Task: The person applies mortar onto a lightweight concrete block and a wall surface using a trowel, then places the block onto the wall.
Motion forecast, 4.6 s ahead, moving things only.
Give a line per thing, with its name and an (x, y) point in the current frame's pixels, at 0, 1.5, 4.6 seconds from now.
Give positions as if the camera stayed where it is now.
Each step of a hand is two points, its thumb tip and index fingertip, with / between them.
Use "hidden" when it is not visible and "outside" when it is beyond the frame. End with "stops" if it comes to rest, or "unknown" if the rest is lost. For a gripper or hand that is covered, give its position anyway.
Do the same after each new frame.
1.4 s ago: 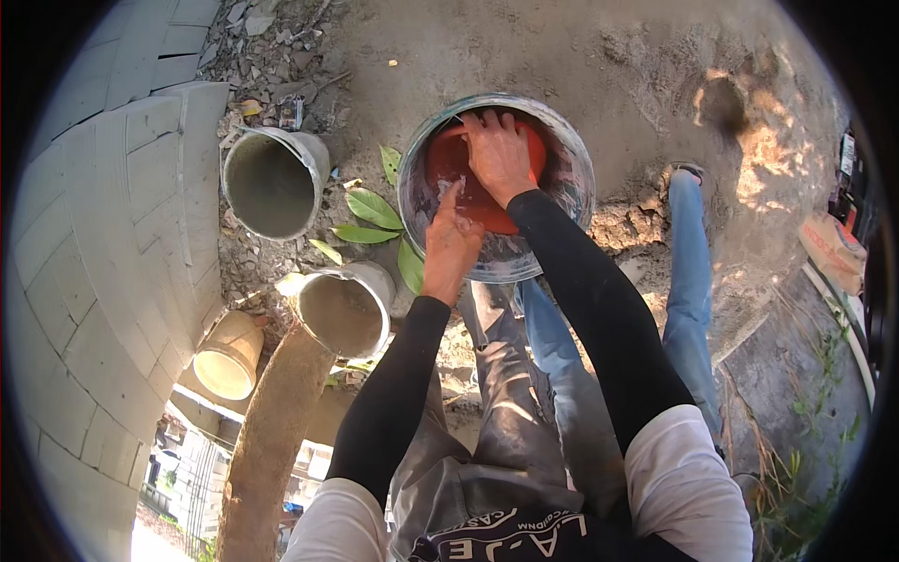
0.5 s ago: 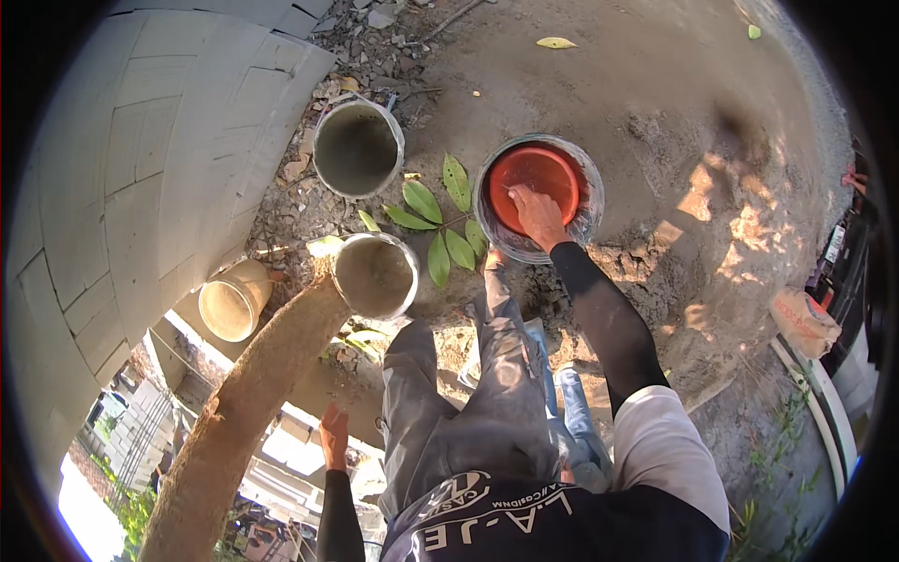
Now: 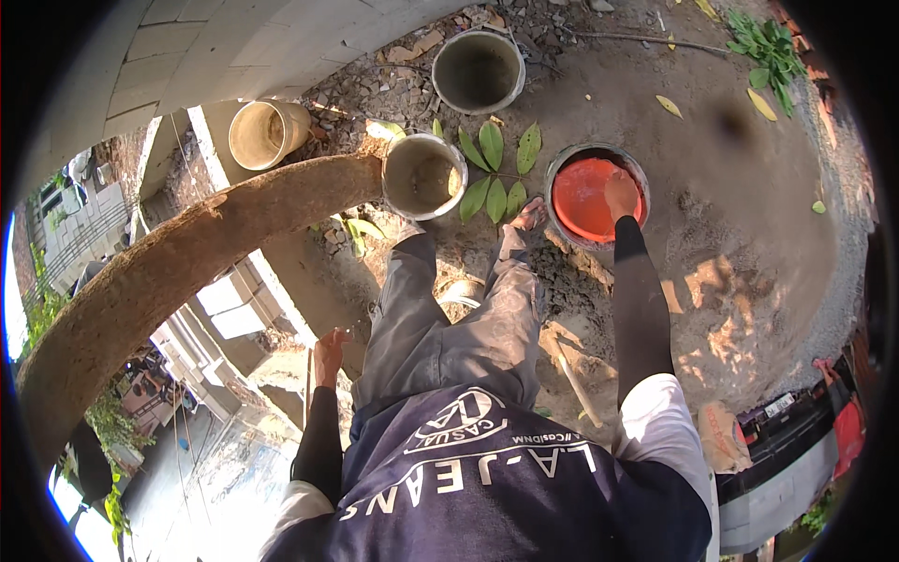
orange plastic bucket: (594, 198) (610, 195) (405, 199)
left hand: (340, 330)/(340, 330) (353, 355)/(358, 357) unknown
right hand: (614, 167)/(617, 168) (626, 185)/(629, 201) (400, 193)/(423, 177)

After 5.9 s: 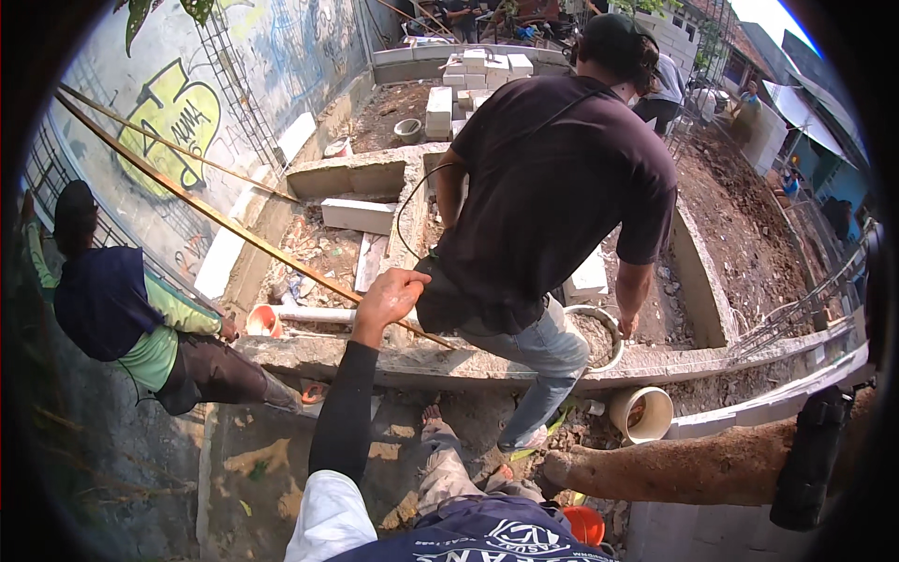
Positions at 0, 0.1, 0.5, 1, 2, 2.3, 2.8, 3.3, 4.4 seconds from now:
orange plastic bucket: (583, 525) (578, 521) (557, 516) (541, 482) (562, 459) (565, 456) (566, 437) (587, 392) (598, 263)
left hand: (422, 285)/(426, 284) (407, 265)/(412, 263) (410, 402)/(415, 398) (410, 420)/(407, 420) (398, 120)/(399, 116) (399, 54)/(396, 53) (420, 394)/(414, 392) (406, 413)/(410, 417) (423, 400)/(429, 405)
right hand: (571, 508)/(566, 518) (564, 505)/(559, 516) (542, 495)/(536, 506) (537, 481)/(530, 493) (563, 460)/(558, 472) (570, 459)/(564, 473) (587, 446)/(581, 458) (635, 386)/(627, 402) (641, 216)/(643, 231)

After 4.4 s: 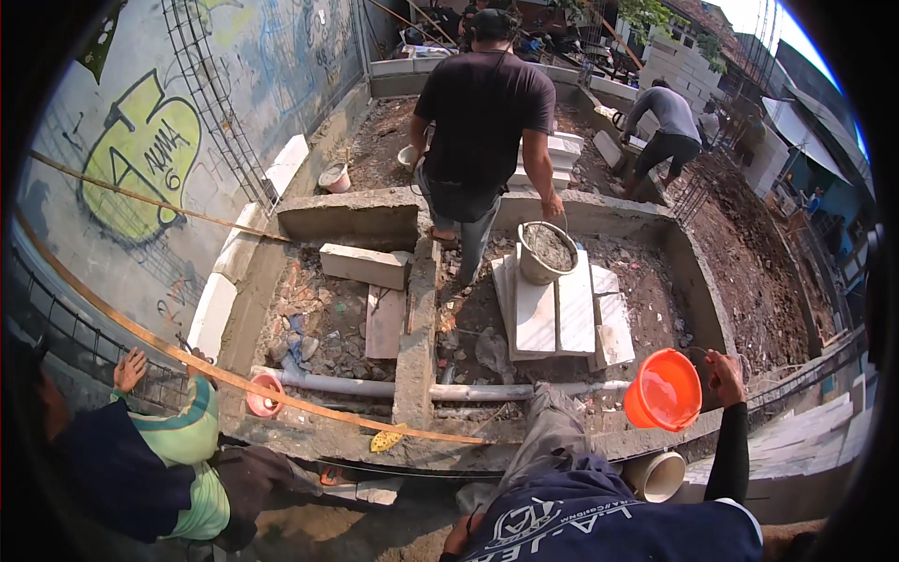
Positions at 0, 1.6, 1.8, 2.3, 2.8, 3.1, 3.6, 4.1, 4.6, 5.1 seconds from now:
orange plastic bucket: (663, 391) (627, 282) (613, 268) (559, 215) (537, 194) (531, 170) (532, 156) (516, 144) (496, 137) (488, 146)
left hand: (480, 517)/(483, 516) (539, 332)/(533, 330) (478, 315)/(467, 315) (392, 307)/(389, 315) (442, 292)/(434, 294) (446, 255)/(441, 264) (441, 188)/(441, 199) (436, 161)/(438, 172) (415, 155)/(414, 160) (383, 153)/(376, 167)
right hand: (713, 347)/(710, 360) (643, 269)/(641, 280) (634, 256)/(632, 268) (598, 205)/(597, 215) (565, 188)/(565, 198) (554, 176)/(555, 187) (544, 170)/(544, 180) (526, 154)/(528, 166) (514, 146)/(518, 156) (513, 144)/(514, 156)

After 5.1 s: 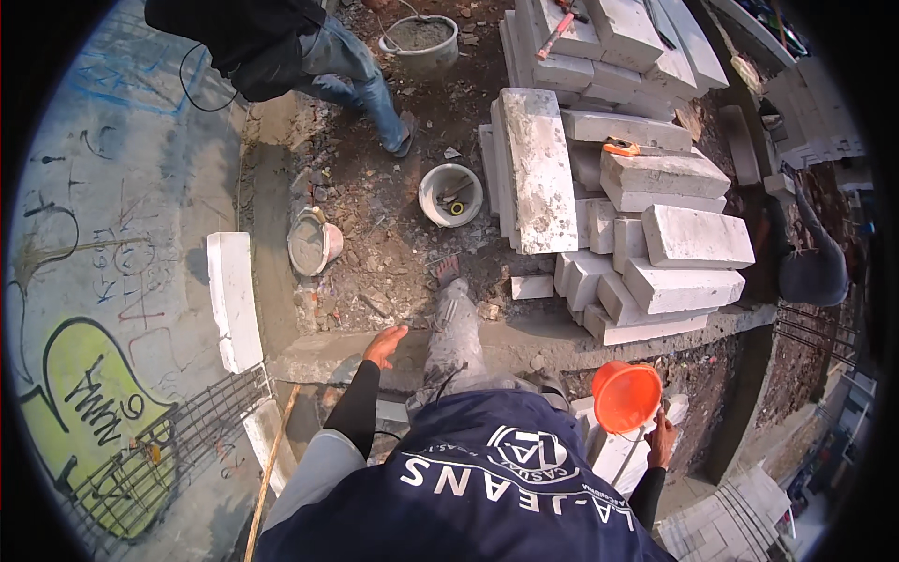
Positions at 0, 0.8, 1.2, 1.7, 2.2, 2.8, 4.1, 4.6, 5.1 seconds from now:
orange plastic bucket: (627, 396) (576, 376) (569, 368) stops
left hand: (409, 326)/(398, 326) (348, 230)/(336, 226) (379, 246)/(366, 241) (381, 295)/(372, 289) (355, 304)/(359, 304) (339, 286)/(339, 300) (333, 289)/(325, 307) (343, 300)/(325, 319) (339, 304)/(319, 319)
right hand: (663, 410)/(653, 419) (577, 394)/(579, 405) (563, 390)/(565, 399) (545, 366)/(569, 367) (472, 280)/(487, 278) (450, 255)/(472, 254) (342, 201)/(357, 198) (310, 220)/(315, 201) (339, 221)/(339, 216)

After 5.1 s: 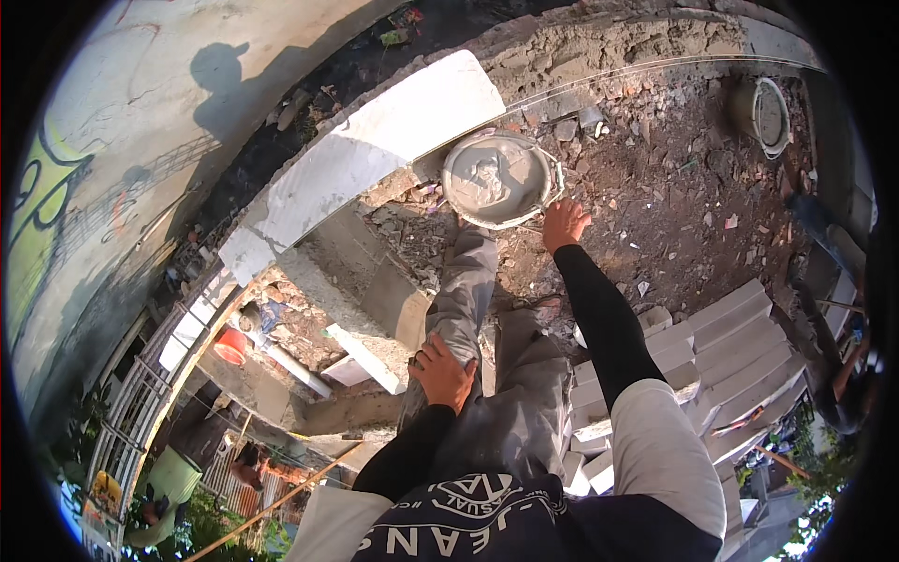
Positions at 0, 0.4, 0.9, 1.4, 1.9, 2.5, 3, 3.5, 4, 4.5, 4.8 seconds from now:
trowel with pale handle: (537, 201) (529, 207) (526, 205) (596, 290) (627, 411) (573, 479) (539, 494) (526, 486) (509, 473) (521, 477) (529, 495)
white lightweight concrete block: (604, 470) (604, 470) (604, 470) (604, 470) (604, 470) (604, 470) (604, 470) (604, 470) (603, 469) (609, 484) (613, 506)
left hand: (473, 361)/(432, 335) (466, 361)/(428, 332) (457, 356)/(423, 321) (438, 329)/(408, 287) (472, 303)/(451, 281) (648, 402)/(649, 371) (658, 429)/(661, 403) (616, 459)/(604, 434) (612, 452)/(600, 436) (613, 473)/(612, 455) (621, 492)/(622, 476)
right hand: (554, 221)/(559, 215) (544, 232)/(545, 234) (521, 227)/(523, 229) (588, 339)/(568, 326) (599, 442)/(595, 436) (563, 490)/(557, 485) (545, 495)/(540, 494) (534, 496)/(530, 495) (520, 486)/(516, 488) (529, 491)/(524, 491) (534, 505)/(530, 503)

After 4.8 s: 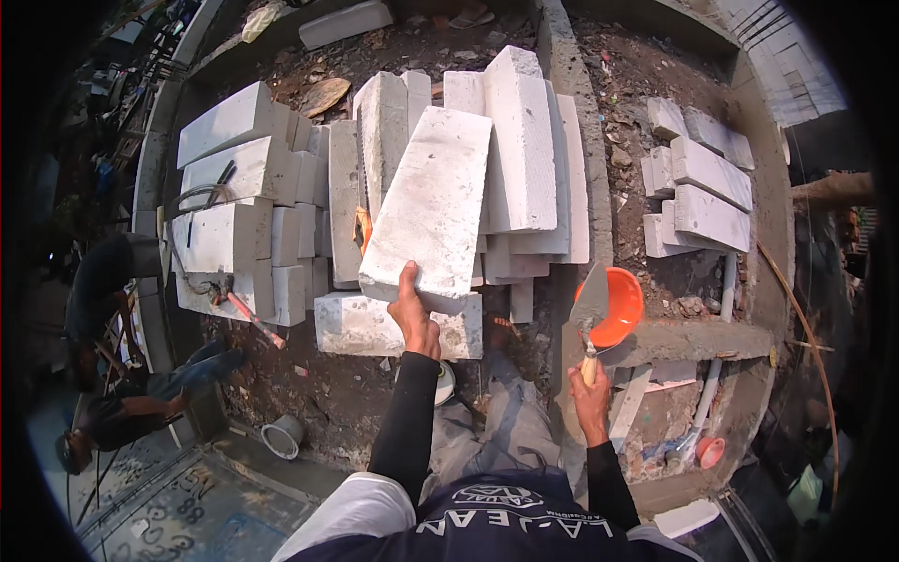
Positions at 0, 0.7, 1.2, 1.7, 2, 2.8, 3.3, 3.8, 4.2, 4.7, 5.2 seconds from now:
trowel with pale handle: (590, 318) (533, 245) (503, 220) (477, 208) (443, 272) (358, 488) (359, 508) (289, 471) (315, 491) (355, 490) (336, 443)
white lightweight concrete block: (427, 207) (397, 309) (426, 292) (426, 278) (381, 343) (345, 558) (362, 557) (393, 546) (420, 511) (452, 478) (457, 473)
left hand: (410, 267)/(413, 272) (444, 347)/(407, 363) (446, 330)/(403, 353) (407, 314)/(374, 336) (378, 399)/(330, 405) outside outside (380, 560)/outside (413, 524)/(441, 534) (440, 482)/(465, 490) (443, 478)/(476, 482)
right hand: (574, 368)/(578, 369) (518, 273)/(526, 273) (495, 250)/(508, 254) (474, 242)/(484, 241) (439, 311)/(447, 306) (374, 506)/(379, 498) (371, 517)/(379, 507) (291, 465)/(288, 459) (305, 482)/(302, 478) (334, 486)/(332, 485) (310, 449)/(317, 446)

